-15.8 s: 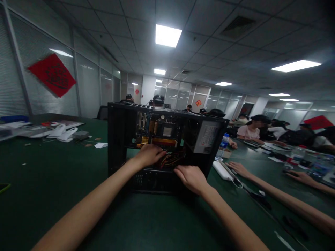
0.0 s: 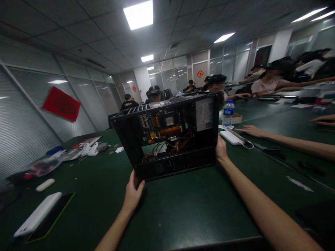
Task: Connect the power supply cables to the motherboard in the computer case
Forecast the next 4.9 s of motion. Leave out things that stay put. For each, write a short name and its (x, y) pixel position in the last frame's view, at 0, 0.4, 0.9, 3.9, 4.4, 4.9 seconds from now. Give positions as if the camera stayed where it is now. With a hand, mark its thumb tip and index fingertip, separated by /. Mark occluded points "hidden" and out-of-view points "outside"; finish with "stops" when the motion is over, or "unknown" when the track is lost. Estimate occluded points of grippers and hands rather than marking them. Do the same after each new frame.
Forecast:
black open computer case: (169, 138) (159, 137) stops
left hand: (143, 180)/(135, 169) (138, 183)/(133, 171) (159, 156)/(161, 150) (169, 150)/(174, 141) (162, 147)/(166, 137) (164, 148)/(169, 137)
right hand: (218, 133)/(209, 136) (193, 146)/(194, 143) (164, 145)/(162, 146) unknown

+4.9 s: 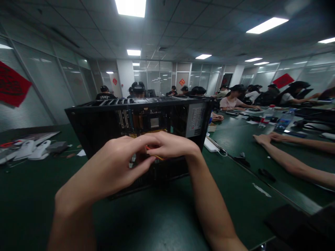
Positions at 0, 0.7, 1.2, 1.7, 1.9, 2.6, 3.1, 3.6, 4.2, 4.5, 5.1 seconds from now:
left hand: (149, 160)/(157, 145) (156, 155)/(157, 124) (156, 153)/(159, 125) (161, 155)/(157, 126) (161, 154)/(155, 125) (155, 156)/(157, 133) (152, 152)/(149, 124) (151, 151)/(151, 129) (150, 136)/(149, 125) (148, 135)/(148, 125) (151, 144)/(153, 141)
right hand: (146, 156)/(141, 149) (158, 135)/(149, 128) (156, 140)/(142, 134) (154, 147)/(140, 132) (154, 149)/(138, 126) (156, 149)/(146, 113) (152, 146)/(143, 110) (152, 146)/(141, 113) (154, 131)/(141, 117) (166, 130)/(146, 119) (162, 146)/(162, 147)

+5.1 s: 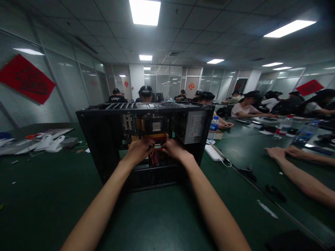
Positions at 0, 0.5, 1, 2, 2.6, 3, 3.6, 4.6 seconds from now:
left hand: (151, 147)/(154, 144) (154, 151)/(154, 150) (152, 150)/(155, 148) (152, 148)/(151, 148) (151, 148)/(152, 147) (152, 148)/(152, 148) (153, 147)/(151, 149) (152, 148)/(152, 151)

